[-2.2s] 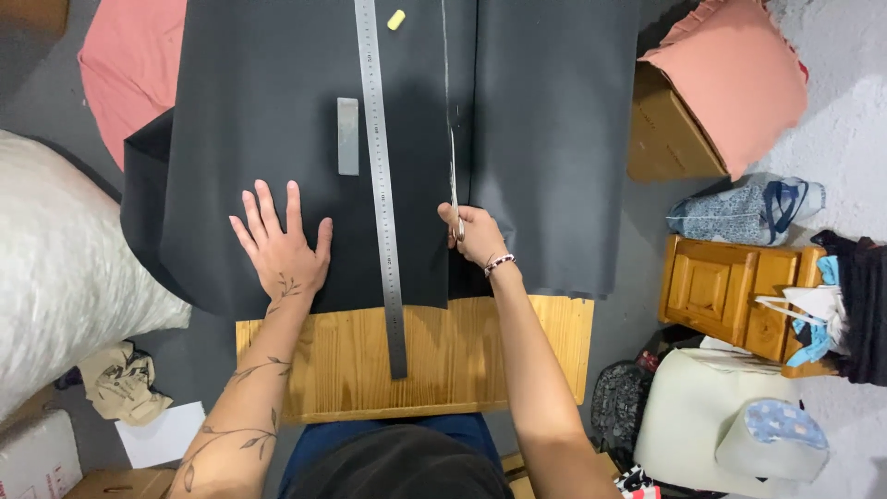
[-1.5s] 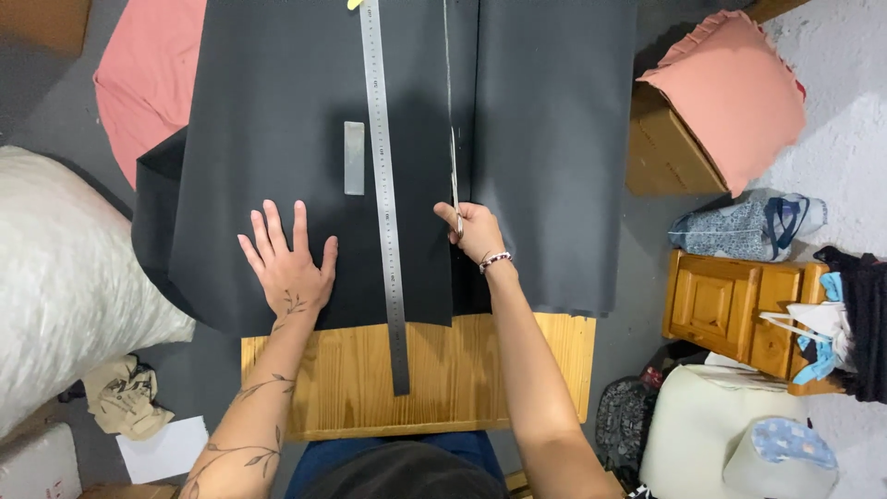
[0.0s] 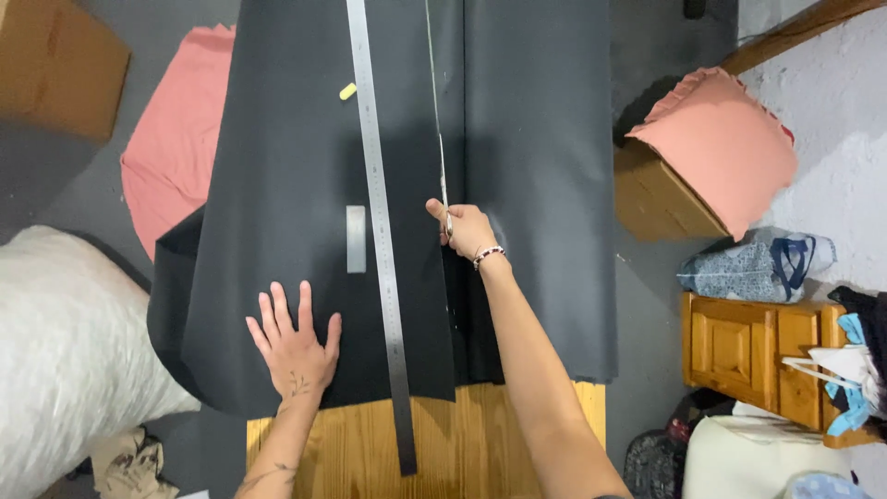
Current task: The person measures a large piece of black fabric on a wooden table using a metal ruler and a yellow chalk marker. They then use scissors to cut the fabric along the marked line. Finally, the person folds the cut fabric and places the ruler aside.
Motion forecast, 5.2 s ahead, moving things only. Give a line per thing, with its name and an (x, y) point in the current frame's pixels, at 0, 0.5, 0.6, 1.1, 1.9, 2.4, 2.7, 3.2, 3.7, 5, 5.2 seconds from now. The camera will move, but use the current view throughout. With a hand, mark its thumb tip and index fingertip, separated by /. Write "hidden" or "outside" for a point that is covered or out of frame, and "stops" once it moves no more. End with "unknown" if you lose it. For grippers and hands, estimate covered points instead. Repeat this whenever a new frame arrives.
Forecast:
metal scissors: (445, 201) (444, 184) (446, 174) (442, 165) (438, 139) (435, 116) (436, 120) (433, 101) (431, 78) (425, 38) (424, 25)
left hand: (335, 313)/(304, 283) (325, 289)/(306, 279) (326, 250)/(314, 252) (363, 104)/(343, 65) (369, 111)/(340, 75) stops
right hand: (426, 202)/(441, 237) (425, 182)/(451, 217) (425, 175)/(447, 211) (421, 172)/(439, 206) (419, 142)/(435, 177) (418, 116)/(433, 157) (416, 124)/(434, 156) (414, 105)/(430, 139) (412, 81)/(429, 120) (404, 40)/(423, 79) (406, 18)/(420, 66)

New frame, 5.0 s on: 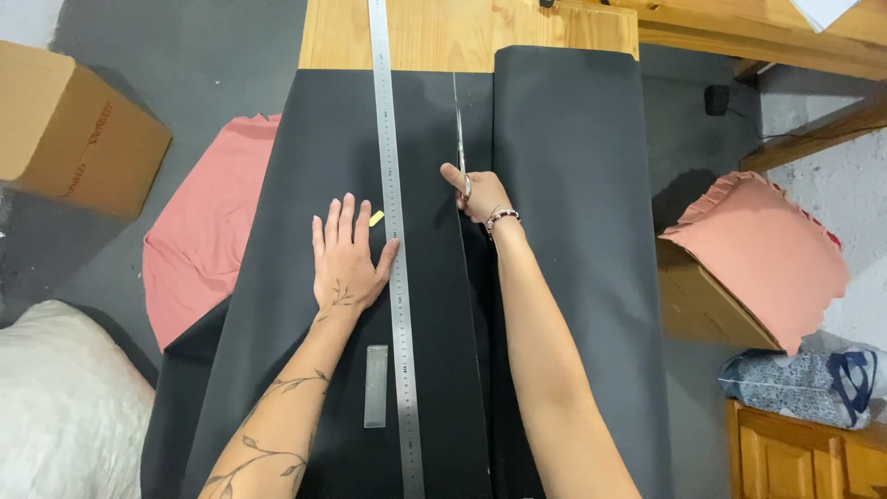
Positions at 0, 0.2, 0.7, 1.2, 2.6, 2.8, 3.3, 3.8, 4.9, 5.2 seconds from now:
metal scissors: (462, 164) (462, 152) (461, 142) (459, 128) outside outside outside outside (778, 99) (688, 10)
left hand: (398, 239)/(368, 202) (397, 240)/(367, 203) (398, 239)/(368, 202) (396, 237)/(367, 201) (390, 306)/(375, 270) (409, 416)/(382, 366) outside outside (629, 319)/(588, 305) (581, 286)/(550, 280)
right hand: (441, 165)/(457, 200) (444, 146)/(455, 188) (442, 138)/(455, 174) (439, 120)/(453, 162) outside outside outside outside (791, 132)/(785, 138) (707, 18)/(698, 17)

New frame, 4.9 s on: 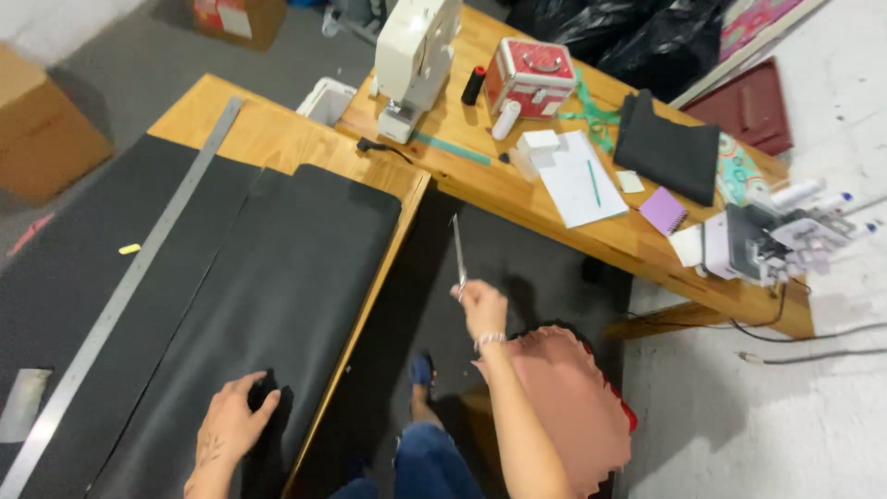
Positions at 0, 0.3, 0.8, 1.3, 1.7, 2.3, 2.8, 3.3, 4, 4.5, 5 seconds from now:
metal scissors: (460, 266) (470, 192) (462, 147) (454, 135) stops
yellow chalk marker: (129, 249) (129, 249) (129, 249) (129, 249) (130, 254) (182, 233) (437, 174) hidden hidden (488, 138) (488, 138)
clear plastic case: (24, 405) (24, 405) (24, 405) (24, 405) (35, 411) (149, 264) (411, 157) (477, 106) (476, 114) stops
left hand: (274, 397)/(261, 379) (270, 363)/(258, 353) (269, 338)/(252, 338) (122, 381)/(83, 389) (47, 430)/(7, 439) (164, 257)/(139, 245) (419, 158)/(409, 144) (483, 112)/(481, 96) (461, 153)/(451, 148) (335, 241)/(324, 235) (230, 325)/(218, 321)
right hand: (454, 291)/(458, 295) (474, 201)/(473, 199) (476, 155)/(474, 151) (276, 221)/(270, 226) (138, 262)/(126, 246) (185, 237)/(173, 231) (423, 174)/(423, 173) (484, 149)/(478, 141) (474, 135)/(477, 134) (379, 192)/(380, 192) (242, 242)/(238, 239)

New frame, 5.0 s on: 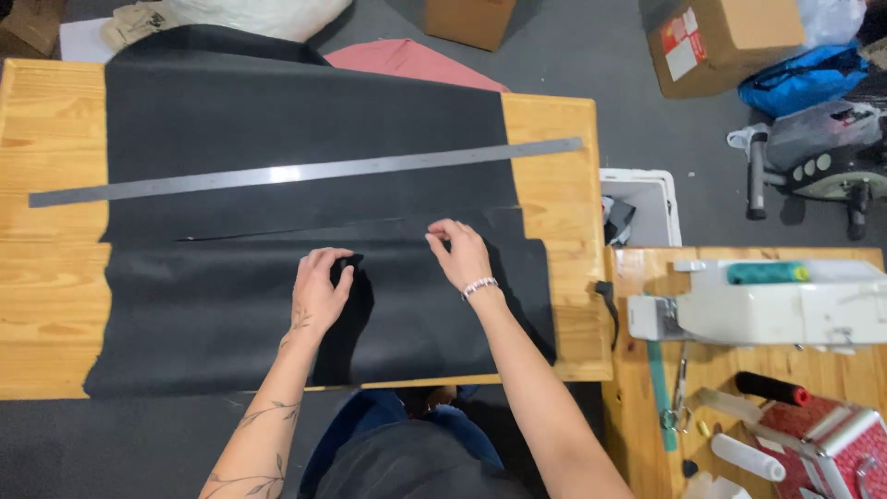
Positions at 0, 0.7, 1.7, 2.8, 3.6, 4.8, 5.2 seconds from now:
long metal ruler: (312, 171) (327, 194) (385, 101) (361, 169) (365, 147) (366, 136) (363, 181)
large folded black fabric: (333, 308) (333, 308) (333, 308) (328, 311) (302, 264) (280, 245) (282, 291)
black fabric piece: (298, 139) (298, 139) (264, 37) (285, 40) stops
left hand: (349, 270)/(350, 257) (333, 246)/(334, 229) (309, 107)/(284, 74) (345, 237)/(342, 225) (307, 187)/(305, 180) (303, 279)/(321, 266) (315, 382)/(324, 343)
right hand: (430, 240)/(432, 233) (372, 183)/(381, 168) (427, 137)/(431, 140) (394, 184)/(406, 168) (399, 157)/(405, 139) (397, 158)/(401, 134) (393, 202)/(392, 178)

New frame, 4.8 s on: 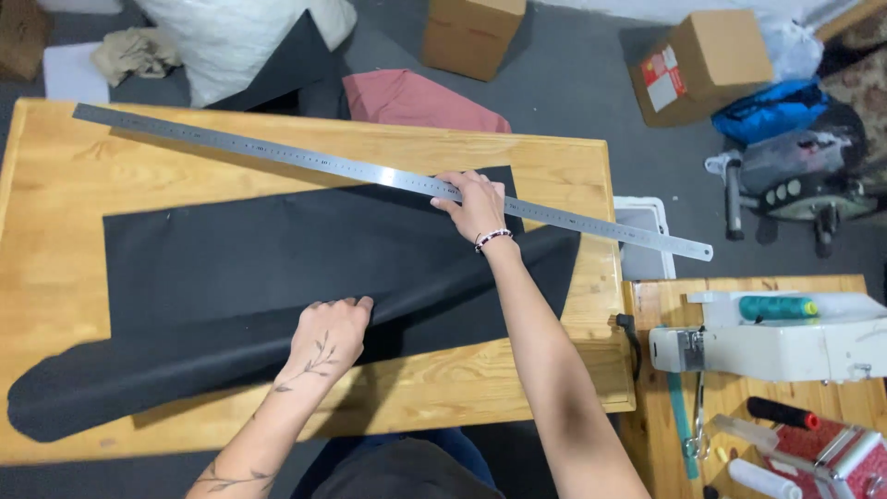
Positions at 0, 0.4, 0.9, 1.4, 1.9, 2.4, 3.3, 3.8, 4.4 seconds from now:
long metal ruler: (399, 179) (398, 228) (378, 224) (355, 177) (360, 196) stops
large folded black fabric: (319, 291) (330, 368) (329, 404) (335, 298) (330, 271) (349, 310) (413, 400) (420, 417) (428, 414)
left hand: (347, 327)/(362, 312) (368, 435)/(371, 393) (372, 333)/(335, 304) (381, 278)/(337, 237) (383, 266)/(344, 223) (372, 308)/(341, 280) (467, 432)/(430, 354) (457, 447)/(429, 355) (456, 448)/(428, 355)
right hand: (436, 203)/(439, 180) (432, 246)/(431, 223) (412, 238)/(409, 216) (404, 200)/(407, 180) (401, 211)/(404, 196) (427, 264)/(430, 249) (493, 414)/(515, 370) stops

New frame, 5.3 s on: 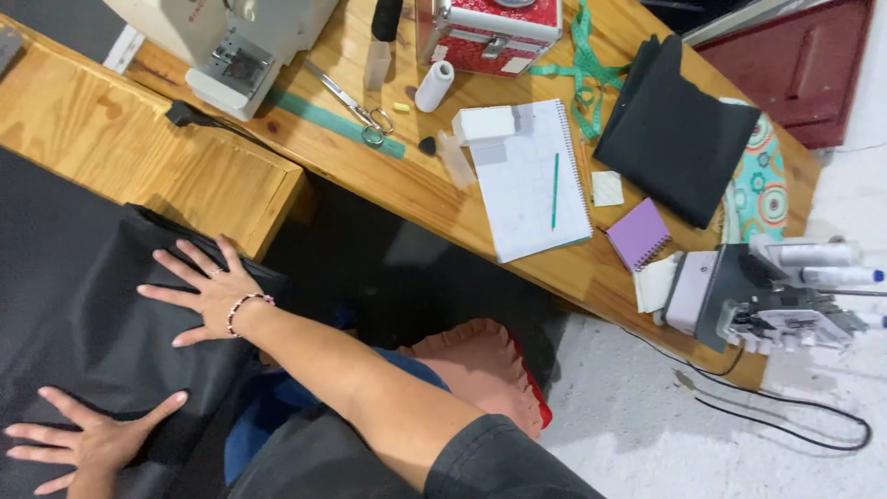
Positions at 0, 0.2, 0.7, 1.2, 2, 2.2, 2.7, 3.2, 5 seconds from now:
green pencil: (556, 190) (556, 190) (556, 190) (554, 186) (590, 208) (585, 210) (592, 214) stops
right hand: (177, 344)/(143, 288) (180, 342)/(145, 286) (308, 236)/(302, 235) (543, 212)/(561, 206) (596, 244)/(593, 224) (598, 244)/(597, 224) (524, 221)/(546, 206) (525, 221)/(546, 207) (544, 236)/(544, 230)

